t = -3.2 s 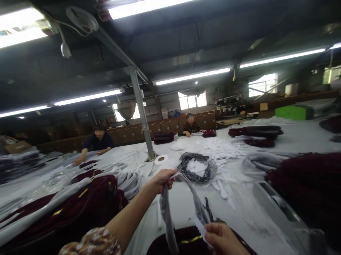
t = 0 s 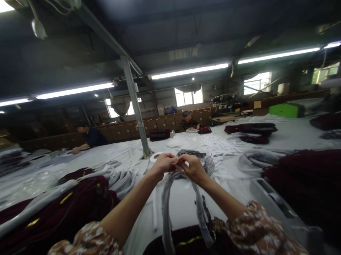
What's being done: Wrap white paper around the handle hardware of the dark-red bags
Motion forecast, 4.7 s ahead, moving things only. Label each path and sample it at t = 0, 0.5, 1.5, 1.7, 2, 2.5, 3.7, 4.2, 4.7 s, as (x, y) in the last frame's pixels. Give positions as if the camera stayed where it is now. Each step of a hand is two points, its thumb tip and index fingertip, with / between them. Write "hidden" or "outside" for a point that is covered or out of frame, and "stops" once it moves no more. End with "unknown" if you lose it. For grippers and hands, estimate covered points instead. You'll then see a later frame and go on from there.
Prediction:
dark-red bag with wrapped handles and charm: (184, 243) (196, 246) (192, 251) (191, 242) (195, 244) outside stops
small white paper strip: (176, 164) (172, 156) (172, 175) stops
thin clear plastic tie: hidden hidden hidden hidden hidden (199, 193) (201, 175) (217, 199) (224, 220)
left hand: (179, 160)/(177, 160) (176, 150)/(175, 152) (175, 167)/(175, 168) (175, 175)/(175, 175) (173, 175)/(173, 176) (175, 176)/(175, 174) (196, 177)/(194, 173) (209, 197)/(210, 204) (218, 215)/(217, 217)
right hand: (179, 162)/(177, 163) (176, 166)/(173, 159) (212, 238)/(207, 228) (214, 222)/(211, 215) (210, 192)/(207, 192) (200, 196)/(200, 195) (210, 176)/(209, 179) (227, 204)/(224, 204) (230, 220)/(227, 226)

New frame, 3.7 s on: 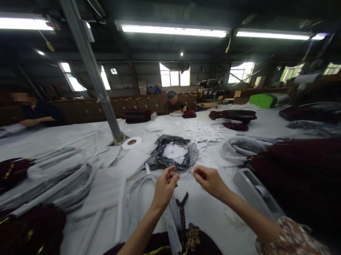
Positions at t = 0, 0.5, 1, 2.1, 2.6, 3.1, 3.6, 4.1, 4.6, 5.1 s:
thin clear plastic tie: (185, 172) (207, 213) (215, 245) hidden outside outside outside outside outside outside
left hand: (178, 176)/(176, 169) (196, 214)/(196, 222) (208, 242)/(204, 240) outside outside outside outside outside outside outside
right hand: (196, 175)/(195, 178) (220, 220)/(214, 217) (224, 247)/(218, 253) outside outside outside outside outside outside outside

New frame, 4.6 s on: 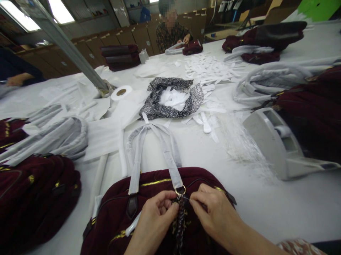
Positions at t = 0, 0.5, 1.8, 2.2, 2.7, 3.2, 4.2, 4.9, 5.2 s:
thin clear plastic tie: (185, 198) (183, 197) (179, 193) (177, 188) (179, 191) (181, 189) (175, 187) (173, 194) (180, 184)
left hand: (180, 202)/(178, 199) (179, 199)/(181, 197) (178, 189)/(175, 200) (165, 188)/(165, 197) (174, 191)/(174, 195) (177, 190)/(180, 194) (173, 188)/(176, 195) (176, 170)/(174, 178) (174, 167)/(174, 174)
right hand: (195, 198)/(195, 211) (194, 193)/(194, 207) (187, 193)/(182, 198) (190, 189)/(184, 189) (182, 193)/(180, 197) (193, 188)/(191, 195) (183, 187)/(177, 190) (180, 198)/(174, 202) (186, 189)/(185, 194)

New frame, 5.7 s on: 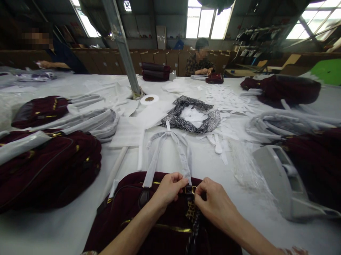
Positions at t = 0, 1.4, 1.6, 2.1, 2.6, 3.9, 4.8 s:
thin clear plastic tie: (192, 188) (186, 193) (187, 190) (202, 194) (192, 189) (187, 187) (186, 188)
left hand: (189, 178)/(184, 185) (181, 193)/(184, 193) (180, 191)/(181, 192) (174, 187)/(174, 192) (186, 182)/(184, 187) (186, 187)/(186, 193) (186, 187)/(186, 194)
right hand: (201, 193)/(199, 199) (192, 192)/(190, 197) (197, 190)/(192, 193) (217, 193)/(218, 200) (205, 184)/(200, 180) (191, 186)/(187, 188) (187, 186)/(187, 189)

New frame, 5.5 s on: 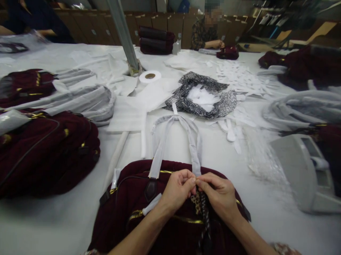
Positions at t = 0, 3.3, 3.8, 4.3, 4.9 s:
white wrapping paper sheet: (127, 115) (113, 142) (139, 186) (170, 240) outside
left hand: (198, 178)/(196, 184) (78, 168)/(91, 154) unknown
right hand: (198, 180)/(195, 183) (206, 205)/(202, 208) (210, 197)/(209, 201) (222, 191)/(221, 193) (227, 198)/(224, 201)

